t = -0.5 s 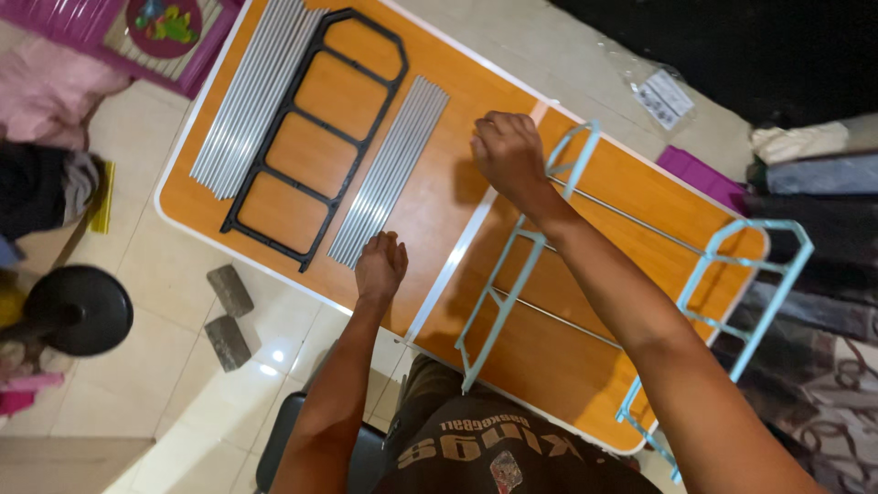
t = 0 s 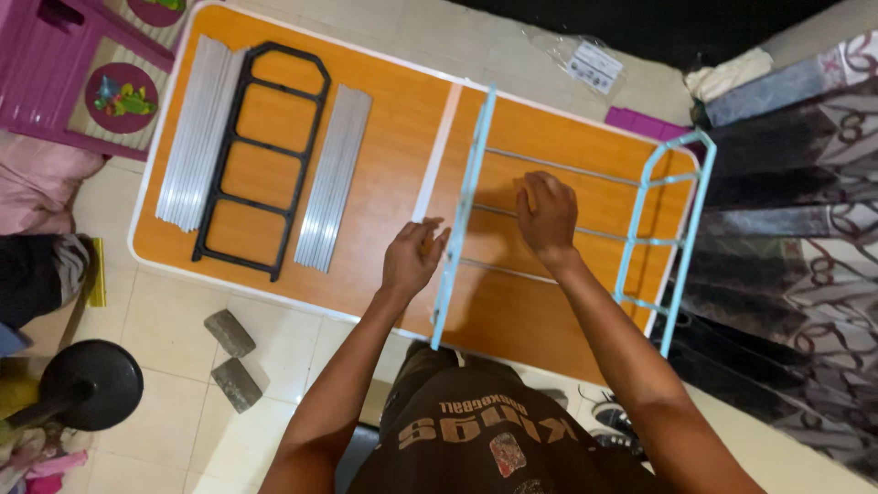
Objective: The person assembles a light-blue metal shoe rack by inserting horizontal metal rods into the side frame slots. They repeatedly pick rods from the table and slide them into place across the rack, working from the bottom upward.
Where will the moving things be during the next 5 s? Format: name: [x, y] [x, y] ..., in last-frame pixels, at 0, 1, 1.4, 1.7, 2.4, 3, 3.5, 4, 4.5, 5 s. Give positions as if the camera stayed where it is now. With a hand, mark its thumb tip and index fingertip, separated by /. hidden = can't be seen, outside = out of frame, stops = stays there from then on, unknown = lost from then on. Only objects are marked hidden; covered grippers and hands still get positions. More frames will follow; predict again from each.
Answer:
light-blue shoe rack: [565, 226] [548, 211] [548, 214] [547, 214] [549, 218] [545, 213] [534, 212] [534, 212] [538, 216] [547, 217]
left hand: [444, 236]/[440, 223] [434, 270]/[429, 258] [437, 270]/[433, 258] [440, 271]/[435, 259] [436, 272]/[431, 259] [439, 275]/[431, 261] [468, 269]/[461, 248] [606, 300]/[608, 288] [617, 299]/[611, 293] [624, 304]/[613, 300]
right hand: [522, 191]/[527, 176] [455, 252]/[460, 249] [445, 251]/[448, 248] [444, 249]/[444, 247] [442, 250]/[453, 252] [449, 254]/[448, 242] [561, 279]/[571, 270] [662, 338]/[676, 326] [679, 336]/[684, 321] [681, 341]/[684, 329]

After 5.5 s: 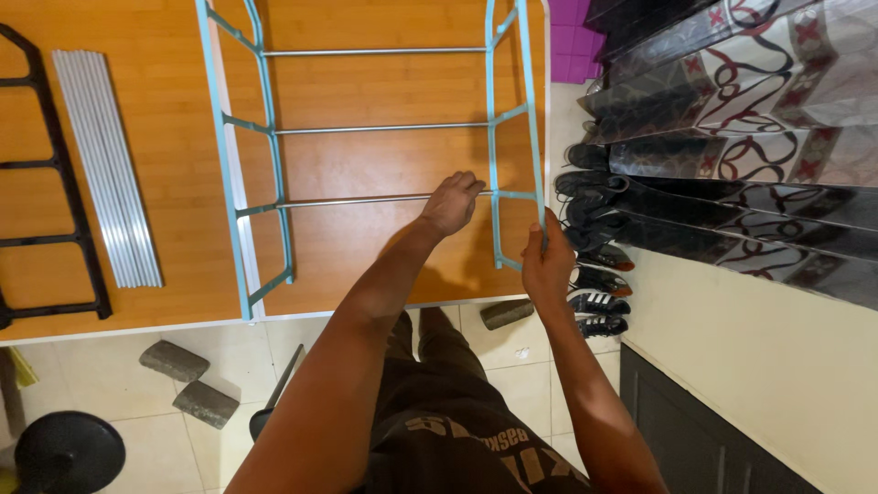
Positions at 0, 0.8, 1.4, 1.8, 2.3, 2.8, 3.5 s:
silver metal rod: [386, 198] [378, 196] [379, 195] [383, 194] [376, 197] [341, 196] [176, 180]
left hand: [471, 198]/[482, 187] [429, 192]/[432, 189] [345, 195]/[345, 195] [304, 205]/[303, 204] [299, 208]/[297, 202] [268, 229]/[271, 214] [145, 294]/[137, 281]
right hand: [532, 225]/[540, 207] [457, 199]/[452, 184] [459, 197]/[454, 191] [459, 196]/[453, 187] [456, 198]/[450, 186] [424, 177]/[423, 168] [181, 113]/[161, 104]

